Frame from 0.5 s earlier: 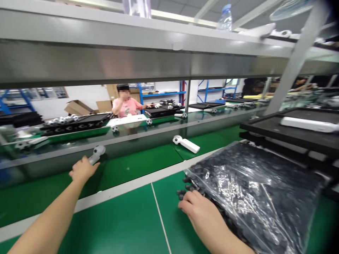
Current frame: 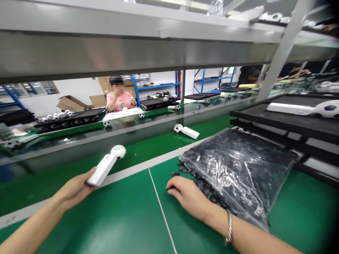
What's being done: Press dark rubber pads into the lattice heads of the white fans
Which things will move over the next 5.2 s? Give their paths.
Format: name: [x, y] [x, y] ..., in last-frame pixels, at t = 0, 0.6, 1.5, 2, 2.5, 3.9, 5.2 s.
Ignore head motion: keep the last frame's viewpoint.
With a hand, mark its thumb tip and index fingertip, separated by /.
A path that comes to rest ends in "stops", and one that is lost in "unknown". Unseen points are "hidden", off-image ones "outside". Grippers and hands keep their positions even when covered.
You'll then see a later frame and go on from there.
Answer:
white handheld fan with soccer-ball head: [104, 168] [138, 238] [145, 227] [145, 229] [149, 224] [142, 217] [144, 218]
dark rubber pad: hidden [164, 199] [159, 222] [157, 226] hidden hidden hidden
dark rubber pad: hidden hidden hidden hidden hidden [159, 228] [149, 238]
right hand: [171, 190]/[168, 191] [164, 200]/[164, 198] [160, 225]/[162, 222] [161, 227]/[163, 225] [159, 221]/[156, 198] [162, 227]/[164, 227] [164, 203]/[162, 200]

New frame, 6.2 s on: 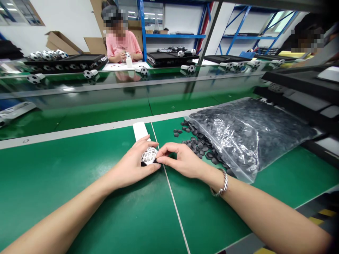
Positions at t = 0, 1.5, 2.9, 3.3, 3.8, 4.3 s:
white handheld fan with soccer-ball head: [146, 146] [154, 145] [158, 147] [158, 147] [158, 146] [135, 105]
dark rubber pad: [156, 160] [149, 163] hidden hidden hidden hidden
left hand: [159, 165]/[159, 147] [155, 168]/[157, 147] [149, 166]/[156, 152] [154, 164]/[157, 152] [151, 163]/[156, 153] [143, 115]/[135, 102]
right hand: [159, 159]/[157, 161] [171, 143]/[164, 143] [159, 159]/[157, 159] [155, 159]/[154, 162] [152, 160]/[158, 157] [154, 160]/[155, 161]

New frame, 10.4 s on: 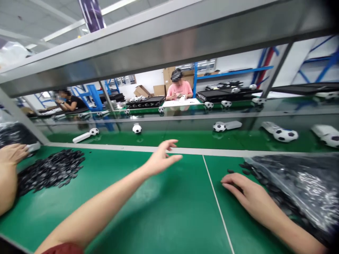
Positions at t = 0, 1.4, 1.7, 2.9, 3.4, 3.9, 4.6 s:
white handheld fan with soccer-ball head: [137, 128] hidden [173, 190] [189, 193] [193, 193] [192, 195] [193, 189]
dark rubber pad: hidden [225, 175] [224, 175] [201, 203] [201, 203] [202, 202] [198, 203]
right hand: [224, 183]/[222, 185] [227, 176]/[223, 173] [226, 178]/[224, 177] [206, 204]/[205, 205] [205, 204]/[203, 183] [238, 187]/[239, 184] [225, 191]/[218, 189]

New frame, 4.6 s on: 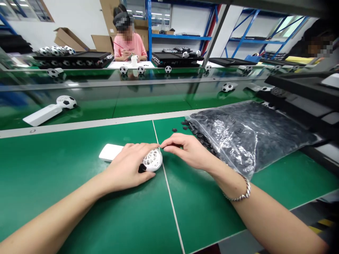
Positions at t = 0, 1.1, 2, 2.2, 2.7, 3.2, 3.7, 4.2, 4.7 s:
white handheld fan with soccer-ball head: [135, 157] [135, 152] [134, 150] [135, 153] [139, 154] [141, 152] [144, 148] stops
dark rubber pad: [160, 147] [158, 156] [152, 159] [152, 164] [151, 171] [147, 170] [140, 167] stops
dark rubber pad: hidden hidden hidden hidden hidden [167, 141] [161, 155] [155, 162] [153, 164]
left hand: [152, 173]/[160, 149] [155, 169]/[153, 143] [158, 162]/[152, 147] [158, 167]/[155, 150] [157, 171]/[156, 150] [156, 173]/[158, 153] [148, 173]/[158, 153] [160, 169]/[158, 154] [160, 168]/[158, 154]
right hand: [165, 148]/[160, 149] [160, 156]/[160, 156] [152, 161]/[156, 158] [155, 150]/[160, 148] [177, 135]/[173, 135] [168, 143]/[163, 140] [161, 157]/[161, 155] [158, 161]/[155, 164] [156, 163]/[153, 165]

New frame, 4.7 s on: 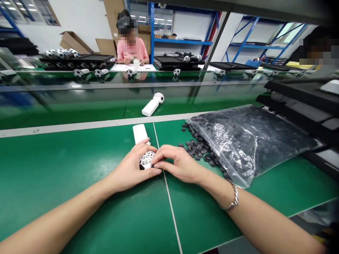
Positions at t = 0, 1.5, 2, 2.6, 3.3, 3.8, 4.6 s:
white handheld fan with soccer-ball head: [144, 149] [150, 151] [151, 151] [157, 151] [160, 155] [153, 155] [119, 101]
dark rubber pad: [153, 165] [153, 166] [153, 167] [139, 165] [143, 168] [142, 168] hidden
dark rubber pad: hidden hidden [175, 142] [156, 161] [155, 167] [154, 166] hidden
left hand: [160, 170]/[158, 156] [158, 172]/[158, 154] [157, 172]/[156, 152] [148, 168]/[153, 150] [154, 169]/[158, 156] [152, 172]/[156, 156] [125, 109]/[116, 101]
right hand: [156, 164]/[153, 166] [182, 146]/[181, 143] [178, 143]/[172, 141] [159, 162]/[157, 162] [155, 167]/[160, 162] [156, 163]/[163, 161] [167, 162]/[165, 157]

